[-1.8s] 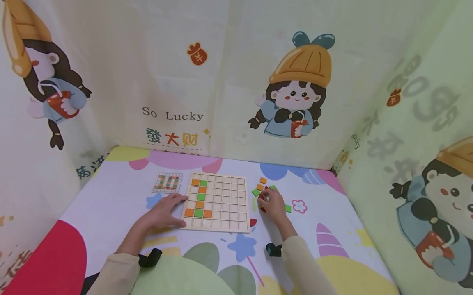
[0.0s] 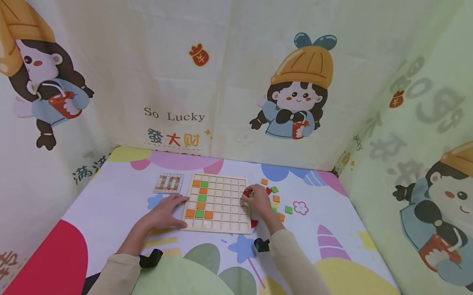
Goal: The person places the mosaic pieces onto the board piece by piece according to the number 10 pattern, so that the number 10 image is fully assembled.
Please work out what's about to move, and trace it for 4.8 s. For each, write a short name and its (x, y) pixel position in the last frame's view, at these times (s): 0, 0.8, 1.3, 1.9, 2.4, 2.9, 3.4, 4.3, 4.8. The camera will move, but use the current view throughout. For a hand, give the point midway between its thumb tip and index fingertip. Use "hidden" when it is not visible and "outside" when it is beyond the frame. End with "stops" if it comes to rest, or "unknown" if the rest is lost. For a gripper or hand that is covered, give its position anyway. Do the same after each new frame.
red quarter-circle tile: (246, 194) (240, 189) (237, 186) stops
red quarter-circle tile: (268, 191) (268, 191) (268, 191) (268, 191) (268, 191) (269, 191) (269, 190) (267, 192) (257, 188)
right hand: (242, 196) (236, 192) (233, 188) (234, 188) (238, 187) (256, 190) (266, 192) (266, 194) (256, 191)

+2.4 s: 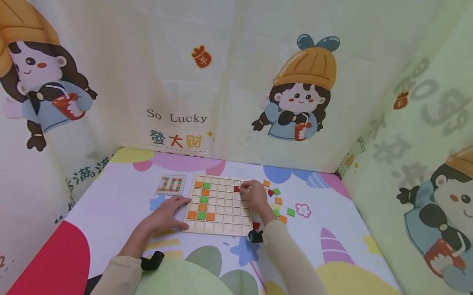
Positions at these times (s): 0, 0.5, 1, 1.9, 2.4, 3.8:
red quarter-circle tile: (271, 193) (271, 192) (271, 192) (269, 194) (259, 190) (238, 188)
right hand: (240, 189) (258, 191) (268, 194) (268, 196) (258, 192) (237, 190)

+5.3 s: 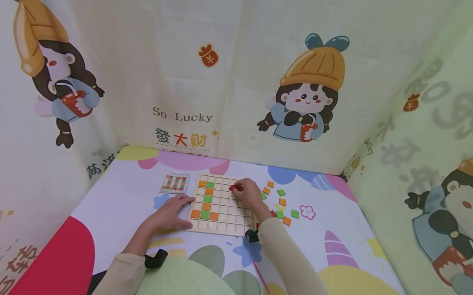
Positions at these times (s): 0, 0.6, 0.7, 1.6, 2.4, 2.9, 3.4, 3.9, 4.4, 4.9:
orange square tile: hidden hidden hidden hidden (267, 190) (267, 190) (262, 190) (247, 188) (237, 188) (233, 188)
right hand: (232, 189) (225, 188) (225, 189) (242, 190) (266, 192) (267, 193) (262, 191) (246, 190) (237, 190) (233, 190)

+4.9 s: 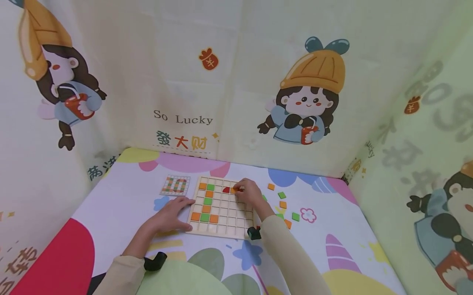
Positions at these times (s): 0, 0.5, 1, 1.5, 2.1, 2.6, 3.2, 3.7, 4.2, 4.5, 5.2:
orange square tile: (271, 187) (271, 187) (271, 186) (271, 186) (271, 187) (270, 188) (266, 190) (259, 195) (248, 202) (243, 205) (241, 206)
right hand: (233, 192) (236, 188) (253, 188) (266, 189) (271, 189) (270, 192) (267, 193) (259, 197) (248, 205) (244, 208) (242, 207)

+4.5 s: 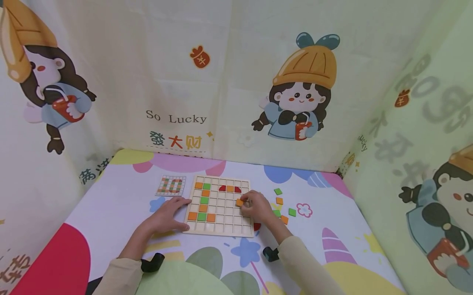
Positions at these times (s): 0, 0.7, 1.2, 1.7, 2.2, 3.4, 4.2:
orange square tile: (284, 220) (284, 220) (284, 219) (284, 219) (284, 219) (275, 217) (249, 214)
right hand: (240, 205) (238, 205) (252, 205) (269, 215) (281, 220) (274, 220) (247, 217)

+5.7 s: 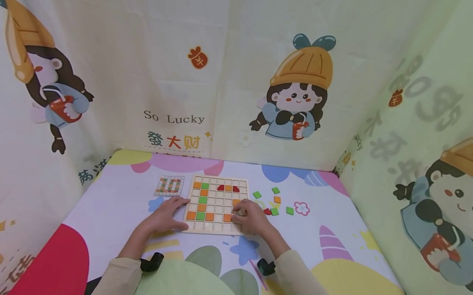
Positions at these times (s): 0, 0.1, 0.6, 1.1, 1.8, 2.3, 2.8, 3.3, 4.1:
orange square tile: (277, 199) (277, 199) (277, 199) (277, 200) (276, 200) (273, 201) (258, 200) (242, 199) (226, 200)
right hand: (230, 217) (234, 216) (253, 207) (269, 202) (276, 202) (274, 203) (259, 203) (242, 202) (224, 202)

